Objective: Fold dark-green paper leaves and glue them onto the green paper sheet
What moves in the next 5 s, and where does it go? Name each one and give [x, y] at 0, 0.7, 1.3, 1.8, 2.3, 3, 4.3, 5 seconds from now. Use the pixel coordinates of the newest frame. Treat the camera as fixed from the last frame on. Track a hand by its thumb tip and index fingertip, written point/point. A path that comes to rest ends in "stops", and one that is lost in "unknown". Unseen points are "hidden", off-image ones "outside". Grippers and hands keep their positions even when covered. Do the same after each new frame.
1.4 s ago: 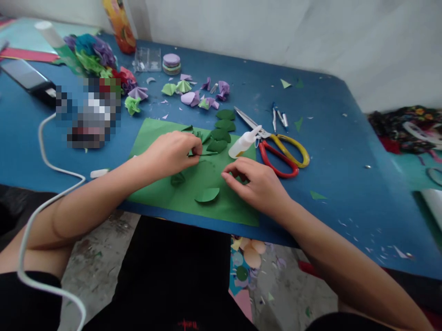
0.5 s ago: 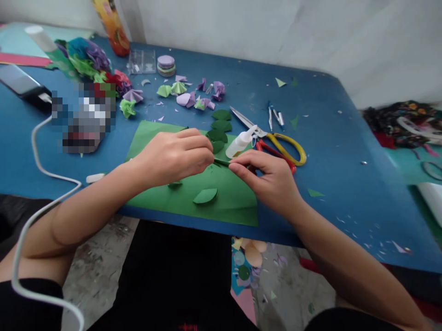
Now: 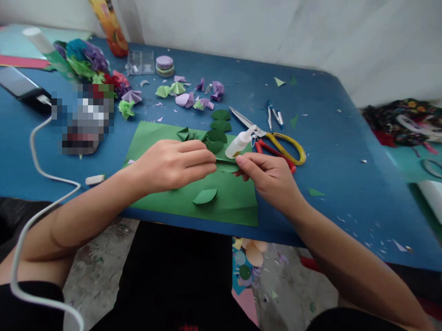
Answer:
dark-green paper leaf: [224, 161] [221, 173] [222, 164] [202, 152] [200, 152] [200, 153] [224, 164] [222, 170]
left hand: [211, 172]/[211, 172] [219, 169]/[216, 168] [218, 163]/[217, 161] [191, 149]/[196, 151] [187, 151]/[190, 153] [187, 152]/[188, 157] [215, 160]/[219, 162] [220, 168]/[220, 169]
right hand: [235, 157]/[236, 175] [229, 172]/[229, 177] [226, 168]/[233, 173] [218, 179]/[220, 180] [217, 177]/[218, 178] [210, 198]/[208, 194] [224, 164]/[227, 165] [229, 165]/[226, 166]

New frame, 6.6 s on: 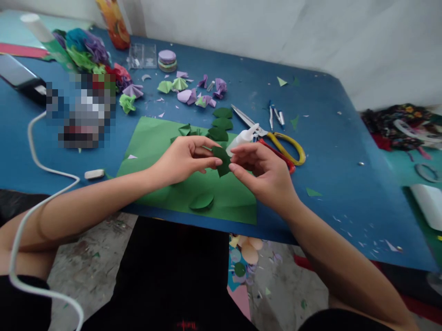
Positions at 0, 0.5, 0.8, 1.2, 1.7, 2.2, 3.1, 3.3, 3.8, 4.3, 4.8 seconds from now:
dark-green paper leaf: [221, 160] [223, 161] [220, 156] [223, 156] [222, 152] [216, 149] [226, 158] [226, 161] [223, 166] [214, 177] [210, 179]
dark-green paper leaf: [202, 201] [202, 201] [202, 201] [202, 201] [205, 194] [218, 174] [220, 179] [219, 180] [215, 175] stops
left hand: [222, 161]/[222, 151] [219, 163]/[214, 156] [218, 161]/[221, 146] [224, 157]/[220, 135] [222, 151]/[218, 131] [217, 151]/[217, 136] [226, 162]/[220, 163] [225, 165]/[219, 167] [217, 164]/[221, 165] [206, 176]/[212, 178] [195, 182]/[201, 185]
right hand: [229, 166]/[230, 152] [228, 165]/[236, 160] [213, 213]/[212, 196] [212, 202]/[208, 199] [214, 194]/[210, 192] [222, 171]/[226, 166] [225, 175]/[226, 176] [221, 176]/[225, 178] [227, 165]/[227, 160] [218, 178]/[217, 179] [221, 182]/[212, 182]

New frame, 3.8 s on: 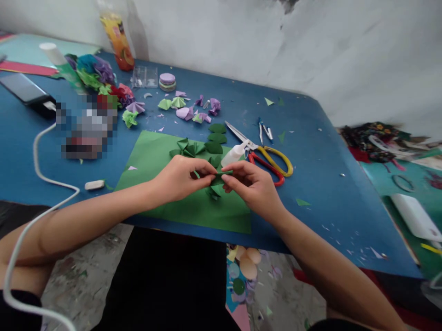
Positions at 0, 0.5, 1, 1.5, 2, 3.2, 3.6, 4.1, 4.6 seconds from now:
dark-green paper leaf: [218, 177] [210, 188] [206, 189] [205, 193] [205, 195] [205, 199] [205, 199] [187, 155] hidden
dark-green paper leaf: [217, 190] [217, 190] [217, 190] [217, 190] [217, 190] [217, 190] [217, 190] [213, 184] [216, 179]
left hand: [213, 176]/[217, 177] [202, 187]/[208, 188] [192, 193]/[198, 196] [195, 187]/[200, 191] [192, 194]/[194, 199] [193, 203]/[191, 209] [197, 199]/[193, 204] [178, 153]/[182, 152] [215, 182]/[213, 167]
right hand: [222, 177]/[222, 172] [214, 189]/[212, 190] [217, 192]/[208, 192] [216, 193]/[209, 195] [214, 197]/[208, 199] [211, 205]/[206, 208] [209, 205]/[205, 206] [213, 191]/[216, 183] [223, 176]/[219, 175]

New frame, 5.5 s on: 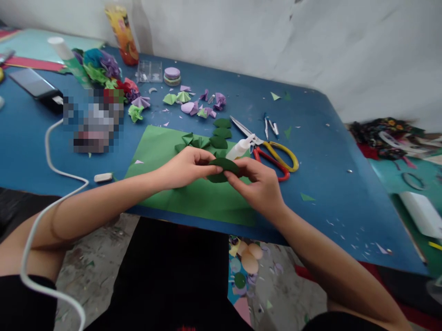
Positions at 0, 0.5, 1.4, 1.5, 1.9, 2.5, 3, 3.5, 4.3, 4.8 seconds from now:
dark-green paper leaf: [224, 168] [221, 172] [212, 190] [212, 190] [214, 191] [213, 194] [213, 196] stops
left hand: [223, 170]/[220, 173] [212, 157]/[228, 163] [207, 184]/[210, 186] [207, 184]/[210, 188] [199, 188]/[206, 191] [196, 192]/[201, 196] [197, 191]/[195, 197] [204, 187]/[198, 190] [200, 191]/[203, 192] [196, 197]/[197, 200]
right hand: [225, 173]/[224, 169] [232, 175]/[219, 173] [217, 186]/[214, 187] [217, 186]/[213, 187] [222, 185]/[212, 187] [220, 190]/[214, 193] [235, 199]/[224, 204] [223, 195]/[221, 195] [216, 192]/[213, 193] [227, 199]/[224, 204]

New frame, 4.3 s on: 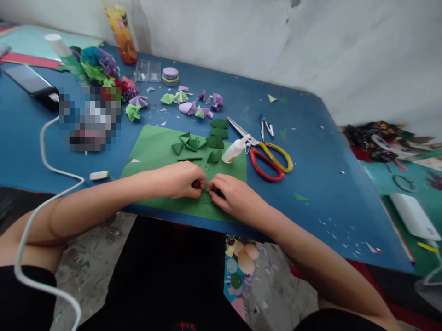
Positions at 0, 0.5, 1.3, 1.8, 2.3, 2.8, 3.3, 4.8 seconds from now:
left hand: [196, 190]/[199, 191] [191, 196]/[193, 199] [200, 190]/[203, 191] [198, 194]/[197, 197] [200, 192]/[200, 194] [201, 191]/[203, 194] [199, 197]/[198, 200] [199, 196]/[202, 198]
right hand: [212, 191]/[209, 192] [222, 198]/[219, 203] [214, 194]/[210, 194] [221, 193]/[213, 198] [216, 193]/[210, 195] [215, 197]/[210, 196] [215, 198]/[211, 200] [208, 194]/[209, 197]

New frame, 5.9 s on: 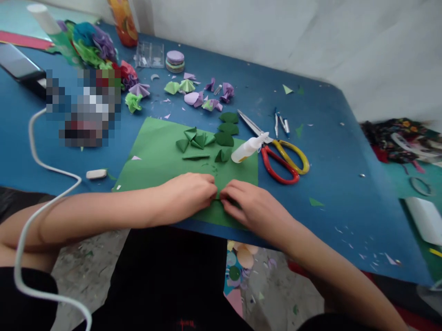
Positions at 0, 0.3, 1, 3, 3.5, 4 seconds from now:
dark-green paper leaf: [218, 198] [219, 201] [219, 200] [206, 215] [207, 213] [218, 205]
left hand: [207, 198]/[207, 203] [201, 209]/[203, 214] [206, 205]/[203, 209] unknown
right hand: [225, 200]/[221, 202] [238, 208]/[224, 211] [225, 206]/[220, 209] [226, 203]/[227, 204] [224, 204]/[235, 208] [239, 165]/[250, 152]

